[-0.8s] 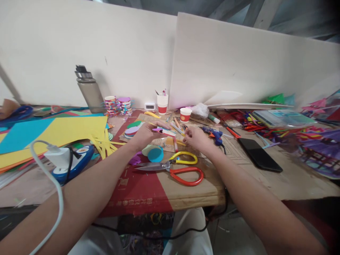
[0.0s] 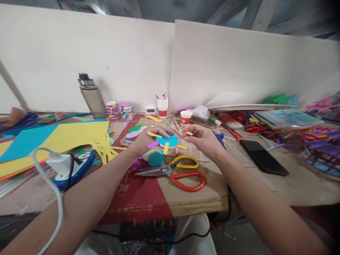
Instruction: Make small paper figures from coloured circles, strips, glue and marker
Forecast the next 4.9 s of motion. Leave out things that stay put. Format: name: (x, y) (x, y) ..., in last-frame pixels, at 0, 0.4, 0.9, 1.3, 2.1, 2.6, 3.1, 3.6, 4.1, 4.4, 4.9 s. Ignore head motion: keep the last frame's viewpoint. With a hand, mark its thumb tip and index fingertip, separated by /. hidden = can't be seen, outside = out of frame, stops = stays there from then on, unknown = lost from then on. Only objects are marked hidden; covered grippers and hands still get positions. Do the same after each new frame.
purple and blue paper circle figure with strips: (167, 141) (169, 143) (169, 144) (170, 142) (167, 140) (167, 131) (169, 130) (169, 131) (169, 131) (168, 131) (164, 128)
short yellow paper strip: (189, 133) (185, 136) (180, 138) hidden hidden hidden hidden hidden hidden hidden hidden
left hand: (170, 148)/(168, 140) (172, 149)/(170, 142) (173, 148)/(171, 144) (172, 147)/(171, 140) (172, 144)/(168, 137) (173, 137)/(170, 134) (173, 135)/(171, 133) (174, 136)/(171, 136) (174, 136)/(171, 136) (173, 136)/(169, 135) (168, 132)/(164, 131)
right hand: (183, 140)/(183, 132) (185, 134)/(183, 132) (184, 136)/(185, 136) (184, 134)/(184, 134) (180, 139)/(179, 138) (179, 137)/(181, 129) (182, 130)/(179, 132) (183, 128)/(180, 134) (182, 129)/(178, 134) (182, 128)/(177, 132) (187, 128)/(186, 131)

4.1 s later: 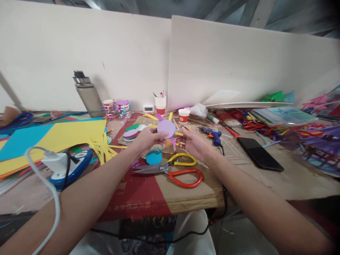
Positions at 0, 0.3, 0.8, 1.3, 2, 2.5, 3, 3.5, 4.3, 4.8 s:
purple and blue paper circle figure with strips: (166, 129) (166, 129) (162, 126) (166, 130) (168, 134) (168, 134) (163, 129) (158, 118) (151, 120) (150, 127)
blue hot glue gun: (214, 134) (214, 134) (214, 134) (214, 134) (214, 134) (214, 134) (215, 131) (215, 129) (193, 119) (194, 122)
left hand: (171, 134)/(168, 134) (170, 134)/(167, 133) (166, 130)/(161, 129) (166, 134)/(165, 130) (166, 135)/(168, 133) (166, 135)/(167, 132) (167, 134)/(164, 127) (156, 120)/(154, 121) (154, 126)/(151, 121) unknown
right hand: (179, 127)/(176, 132) (180, 126)/(175, 130) (185, 125)/(184, 129) (196, 120)/(188, 121) (187, 133)/(174, 127) (194, 125)/(184, 118) unknown

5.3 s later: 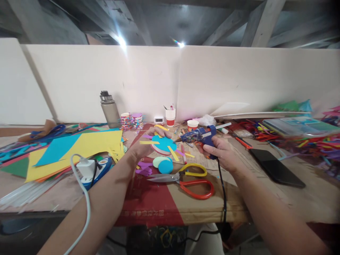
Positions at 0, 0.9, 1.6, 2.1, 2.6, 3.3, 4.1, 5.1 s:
purple and blue paper circle figure with strips: (164, 145) (164, 145) (167, 134) (167, 138) (170, 142) (174, 146) (174, 151) (176, 142)
blue hot glue gun: (203, 135) (203, 135) (228, 130) (221, 141) (224, 145) stops
short yellow paper strip: (189, 155) (189, 155) (189, 155) (189, 155) hidden hidden (185, 143) hidden
left hand: (162, 138)/(161, 137) (162, 142)/(163, 137) (167, 138)/(165, 132) (168, 140)/(168, 134) (170, 142)/(169, 137) (173, 146)/(172, 140) (172, 149)/(171, 144) (174, 146)/(173, 141)
right hand: (202, 146)/(203, 146) (202, 146)/(201, 143) (222, 133)/(222, 133) (222, 141)/(228, 141) (189, 155)/(189, 155) (192, 149)/(191, 150) (192, 143)/(187, 142) (190, 145)/(183, 146)

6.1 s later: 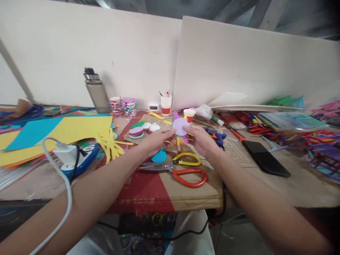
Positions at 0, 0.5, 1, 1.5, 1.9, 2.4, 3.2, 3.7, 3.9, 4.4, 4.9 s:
purple and blue paper circle figure with strips: (181, 127) (179, 128) (178, 129) (177, 129) (177, 129) (177, 128) (172, 128) (155, 115) (160, 121) (163, 131) (166, 136)
grey-white marker: hidden hidden hidden hidden hidden hidden hidden (180, 131) (180, 131) (180, 131) (183, 123)
left hand: (179, 130)/(177, 137) (178, 129)/(175, 137) (178, 131)/(175, 132) (177, 130)/(174, 132) (177, 131)/(173, 132) (177, 131)/(174, 134) (173, 127)/(171, 128) (155, 115)/(154, 116) (161, 119)/(159, 121) (165, 128)/(161, 130) (167, 134)/(161, 134)
right hand: (182, 127)/(183, 129) (180, 128)/(181, 130) (180, 128)/(180, 130) (179, 129)/(181, 132) (180, 129)/(181, 133) (178, 130)/(181, 133) (183, 126)/(182, 127) (190, 130)/(188, 130) (188, 134)/(187, 135) (183, 133)/(184, 132) (186, 126)/(186, 126)

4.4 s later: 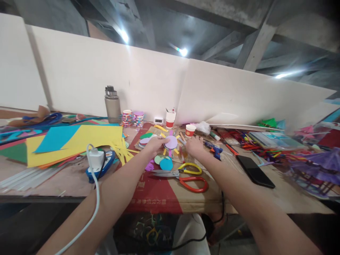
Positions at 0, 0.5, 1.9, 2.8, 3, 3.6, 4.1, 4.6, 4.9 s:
purple and blue paper circle figure with strips: (171, 142) (173, 147) (173, 150) stops
grey-white marker: (183, 142) (186, 136) (186, 134) (189, 133) (186, 135) (186, 134) (181, 136) stops
left hand: (173, 140)/(168, 141) (173, 145)/(168, 145) (174, 140)/(174, 146) (178, 141)/(177, 145) (178, 141)/(177, 145) (177, 142)/(177, 144) (175, 142)/(176, 142) stops
right hand: (187, 145)/(187, 145) (189, 139)/(189, 139) (198, 126)/(198, 134) (196, 127)/(196, 132) (194, 128)/(194, 133) (193, 129)/(193, 133) (189, 130)/(189, 137) (187, 130)/(188, 136) (188, 128)/(187, 134)

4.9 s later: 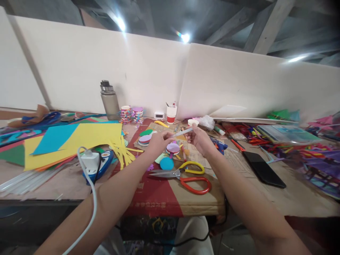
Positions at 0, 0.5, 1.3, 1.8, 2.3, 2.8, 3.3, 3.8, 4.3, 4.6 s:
grey-white marker: (183, 132) (180, 132) (169, 133) (177, 102) (174, 105) stops
peach-orange marker: hidden hidden hidden (179, 131) (179, 131) (174, 132) (168, 134) (154, 127) (166, 129) (167, 131)
left hand: (175, 139)/(174, 139) (175, 136)/(177, 135) (173, 135)/(171, 131) (179, 145)/(181, 143) (178, 145)/(181, 144) (172, 139)/(175, 140) (169, 127)/(168, 132) (152, 120)/(150, 125) (157, 121)/(158, 123) (162, 124)/(164, 124)
right hand: (189, 125)/(188, 131) (184, 128)/(186, 131) (176, 133)/(175, 134) (181, 99)/(180, 99) (178, 108)/(180, 109) (178, 133)/(180, 130) (171, 138)/(170, 143) (181, 139)/(181, 146) (186, 138)/(183, 137) (189, 146)/(189, 147)

